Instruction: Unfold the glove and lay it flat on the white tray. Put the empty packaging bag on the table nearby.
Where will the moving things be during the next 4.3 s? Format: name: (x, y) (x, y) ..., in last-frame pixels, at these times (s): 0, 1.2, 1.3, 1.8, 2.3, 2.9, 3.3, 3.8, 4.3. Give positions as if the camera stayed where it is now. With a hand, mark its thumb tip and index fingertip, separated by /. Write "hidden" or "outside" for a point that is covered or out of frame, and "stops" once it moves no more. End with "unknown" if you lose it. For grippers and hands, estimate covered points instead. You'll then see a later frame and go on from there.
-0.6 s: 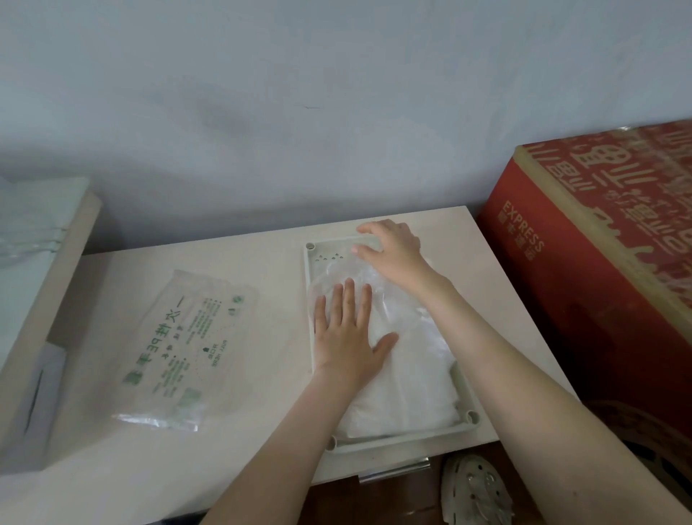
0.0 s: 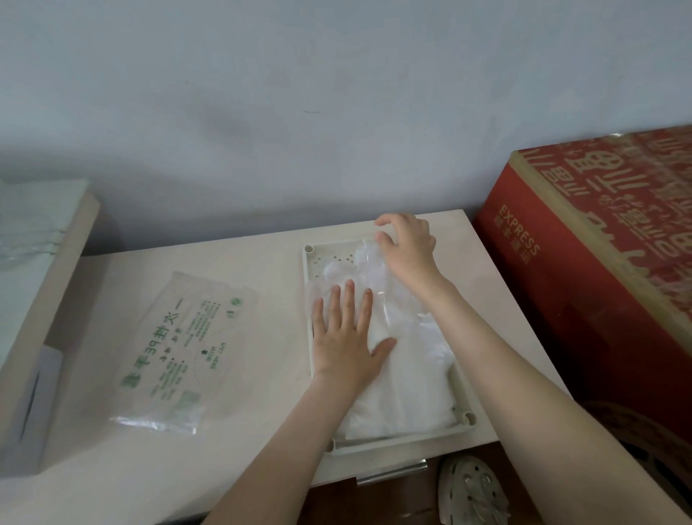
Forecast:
white plastic tray: (385, 341) (385, 341) (385, 341) (381, 341) (396, 293) (401, 290) (435, 286) (420, 280) (420, 280)
clear disposable plastic glove: (385, 341) (382, 333) (383, 333) (380, 333) (394, 289) (399, 288) (431, 286) (428, 277) (428, 277)
clear packaging bag with green print: (183, 350) (183, 350) (183, 350) (183, 350) (183, 350) (183, 350) (183, 350) (183, 350) (163, 343)
left hand: (392, 333)/(366, 283) (389, 319)/(362, 284) (371, 315)/(344, 279) (321, 358)/(318, 372) (341, 313)/(335, 319) (344, 319)/(353, 320) (380, 297)/(378, 305) (269, 330)/(240, 303) (172, 359)/(175, 342)
right hand: (384, 232)/(376, 226) (446, 319)/(458, 324) (438, 316)/(449, 311) (439, 320)/(440, 309) (447, 285)/(470, 267) (448, 299)/(480, 264) (483, 306)/(514, 264) (380, 306)/(377, 276) (253, 335)/(264, 293)

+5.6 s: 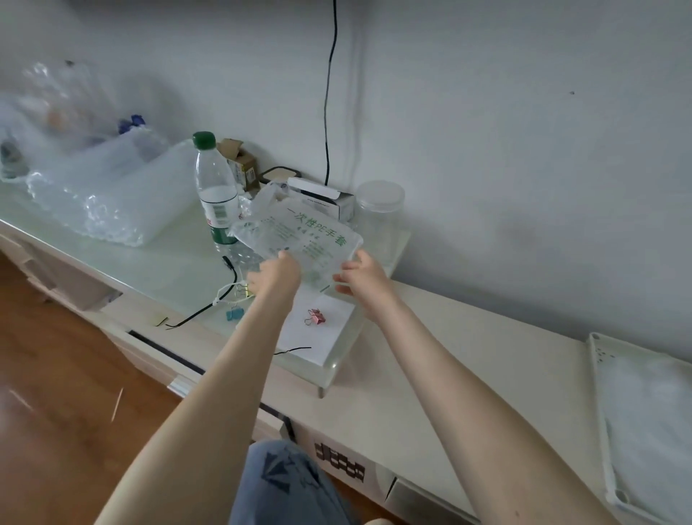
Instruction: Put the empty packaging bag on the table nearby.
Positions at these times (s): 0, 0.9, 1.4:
clear packaging bag with green print: (296, 236) (285, 224) (278, 224)
left hand: (273, 251)/(270, 269) (276, 249)/(283, 252) (285, 250)/(288, 255)
right hand: (342, 274)/(338, 255) (322, 256)/(321, 235) (304, 255)/(304, 259)

